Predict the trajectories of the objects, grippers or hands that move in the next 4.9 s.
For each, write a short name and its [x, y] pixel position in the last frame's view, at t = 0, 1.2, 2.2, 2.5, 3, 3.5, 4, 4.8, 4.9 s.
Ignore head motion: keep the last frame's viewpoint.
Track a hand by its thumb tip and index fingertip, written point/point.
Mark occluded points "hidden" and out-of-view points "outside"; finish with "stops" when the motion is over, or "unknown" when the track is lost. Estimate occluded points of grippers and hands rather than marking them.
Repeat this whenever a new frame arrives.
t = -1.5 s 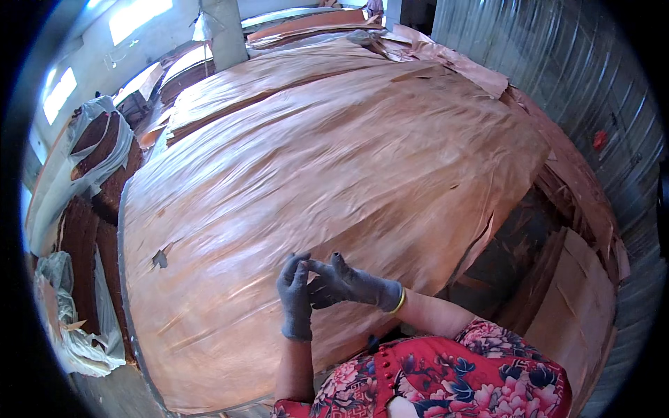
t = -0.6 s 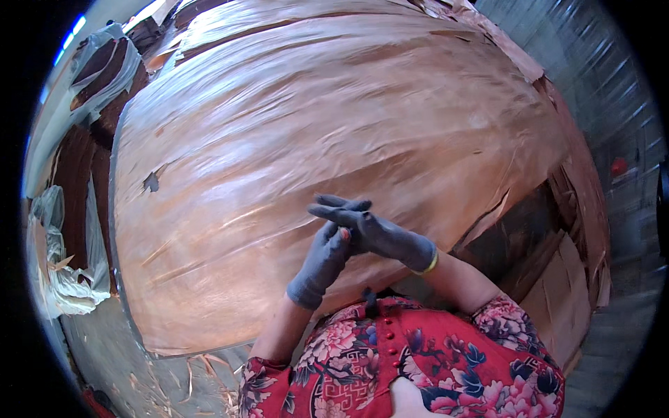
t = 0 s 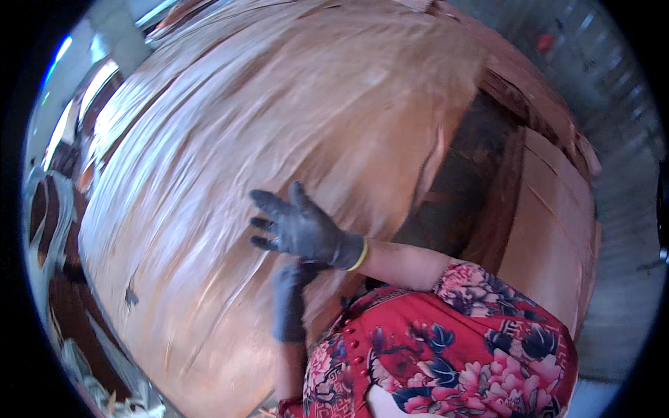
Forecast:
left hand: [298, 258]/[308, 259] [314, 281]/[330, 282] [305, 310]/[310, 306] [358, 280]/[358, 280] [431, 220]/[427, 221] [470, 132]/[470, 135] [484, 68]/[476, 53] [464, 57]/[454, 48] [462, 56]/[452, 47]
right hand: [299, 183]/[255, 194] [275, 225]/[234, 248] [342, 275]/[335, 264] [423, 268]/[418, 261] [502, 235]/[499, 234] [502, 217]/[500, 221] [511, 201]/[510, 202] [522, 111]/[521, 113] [519, 107]/[518, 108]

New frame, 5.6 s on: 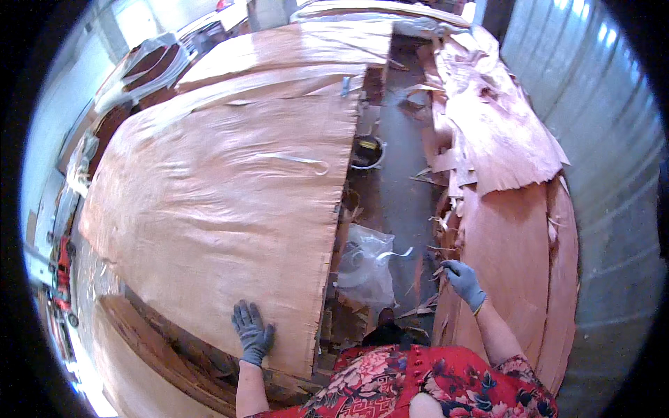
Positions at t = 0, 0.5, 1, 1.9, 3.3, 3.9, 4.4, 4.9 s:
black utility knife: [345, 86] [345, 86] [355, 90] [284, 129] stops
white tape strip: [298, 161] [298, 161] [298, 161] [298, 161] [360, 127] [365, 98] [384, 83] [371, 68]
left hand: [272, 326]/[250, 303] [302, 235]/[272, 222] [310, 238]/[283, 223] [316, 245]/[286, 235] [329, 166]/[353, 165] [369, 97]/[369, 98] [376, 76]/[374, 74] [378, 76]/[380, 76]
right hand: [449, 269]/[446, 262] [385, 144]/[378, 138] [354, 85]/[353, 78] [285, 162]/[283, 150] [342, 128]/[343, 135] [379, 88]/[370, 94] [387, 69]/[379, 77] [374, 62]/[369, 65]

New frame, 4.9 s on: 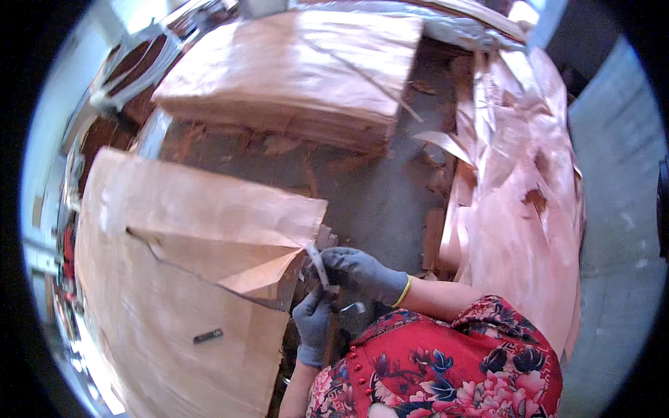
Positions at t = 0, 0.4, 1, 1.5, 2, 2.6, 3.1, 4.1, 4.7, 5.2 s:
white tape strip: [320, 270] [320, 251] [339, 262] [360, 267] [314, 285] [309, 285] hidden hidden hidden [306, 252]
left hand: [328, 295]/[334, 290] [329, 276]/[329, 268] [235, 275]/[223, 256] [272, 288]/[268, 268] [282, 298]/[276, 280] [287, 301]/[284, 282] [288, 301]/[282, 282] [284, 297]/[275, 280] [279, 284]/[264, 278] [271, 289]/[261, 282]
right hand: [327, 261]/[315, 266] [318, 224]/[304, 233] [370, 193]/[359, 194] [351, 251]/[344, 243] [306, 289]/[309, 291] [308, 287]/[310, 291] [299, 302]/[281, 289] [291, 289]/[268, 270] [319, 307]/[297, 283] [302, 225]/[290, 201]

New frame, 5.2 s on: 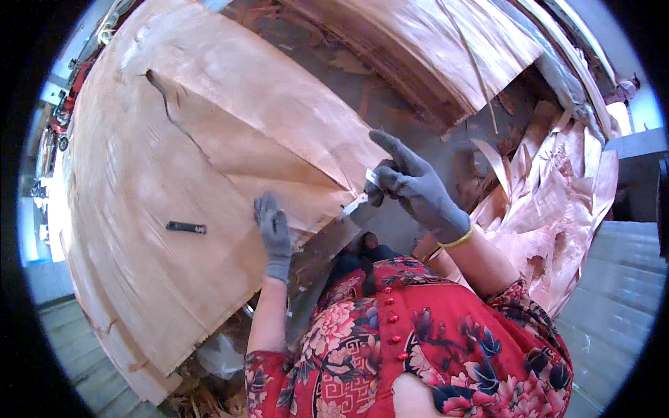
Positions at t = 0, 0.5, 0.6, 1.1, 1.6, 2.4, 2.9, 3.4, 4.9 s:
white tape strip: [358, 202] [389, 151] [406, 132] [426, 61] [395, 43] outside [194, 44] [193, 58] [176, 50]
left hand: [283, 214]/[273, 199] [395, 153]/[382, 135] [402, 133]/[388, 122] [414, 66]/[411, 61] [382, 29]/[381, 27] [223, 73]/[194, 81] [237, 86]/[214, 95] [224, 89]/[200, 101] [170, 81]/[148, 92]
right hand: [384, 178]/[374, 140] [406, 149]/[392, 103] [420, 130]/[406, 87] [428, 32]/[414, 26] [394, 39]/[387, 42] outside [167, 47]/[170, 50] [167, 73]/[170, 78] [153, 65]/[156, 68]

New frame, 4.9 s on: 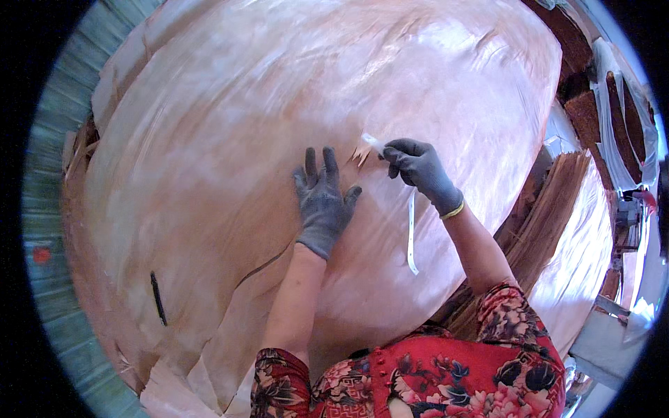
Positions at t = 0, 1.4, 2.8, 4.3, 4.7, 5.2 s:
white tape strip: [411, 209] [395, 203] [393, 238] [436, 176] [507, 229] [427, 267]
left hand: [355, 190]/[329, 150] [350, 181]/[339, 138] [362, 152]/[327, 120] [384, 150]/[374, 116] [341, 148]/[316, 115] [301, 287]/[267, 261]
right hand: [389, 149]/[383, 154] [355, 148]/[361, 160] [368, 195]/[373, 195] [458, 155]/[466, 111] [560, 194]/[573, 152] [364, 266]/[347, 231]

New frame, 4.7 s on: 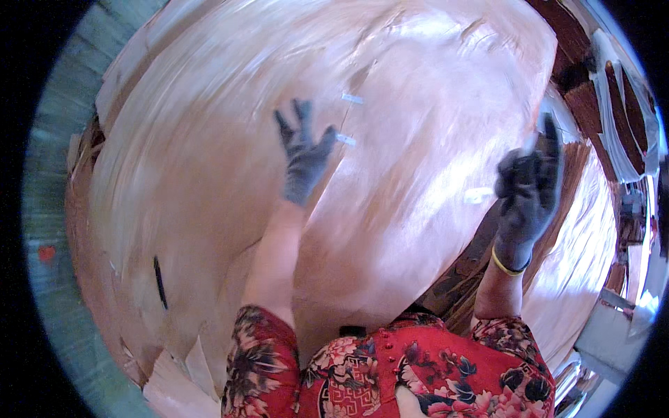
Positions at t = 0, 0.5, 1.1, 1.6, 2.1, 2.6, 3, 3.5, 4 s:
white tape strip: [481, 194] [407, 236] [346, 266] [329, 245] hidden hidden hidden hidden hidden
left hand: [333, 134]/[309, 105] [296, 265]/[264, 238] [294, 256]/[252, 237] [296, 257]/[254, 237] [304, 250]/[280, 222] [297, 246]/[276, 222] [297, 246]/[277, 224] [294, 242]/[278, 224] [290, 228]/[255, 213]
right hand: [528, 155]/[545, 119] [352, 240]/[337, 207] [303, 238]/[295, 205] [274, 222]/[275, 187] [294, 224]/[286, 191] [404, 211]/[414, 162] [301, 237]/[297, 200] [296, 233]/[285, 200] [294, 226]/[295, 181]

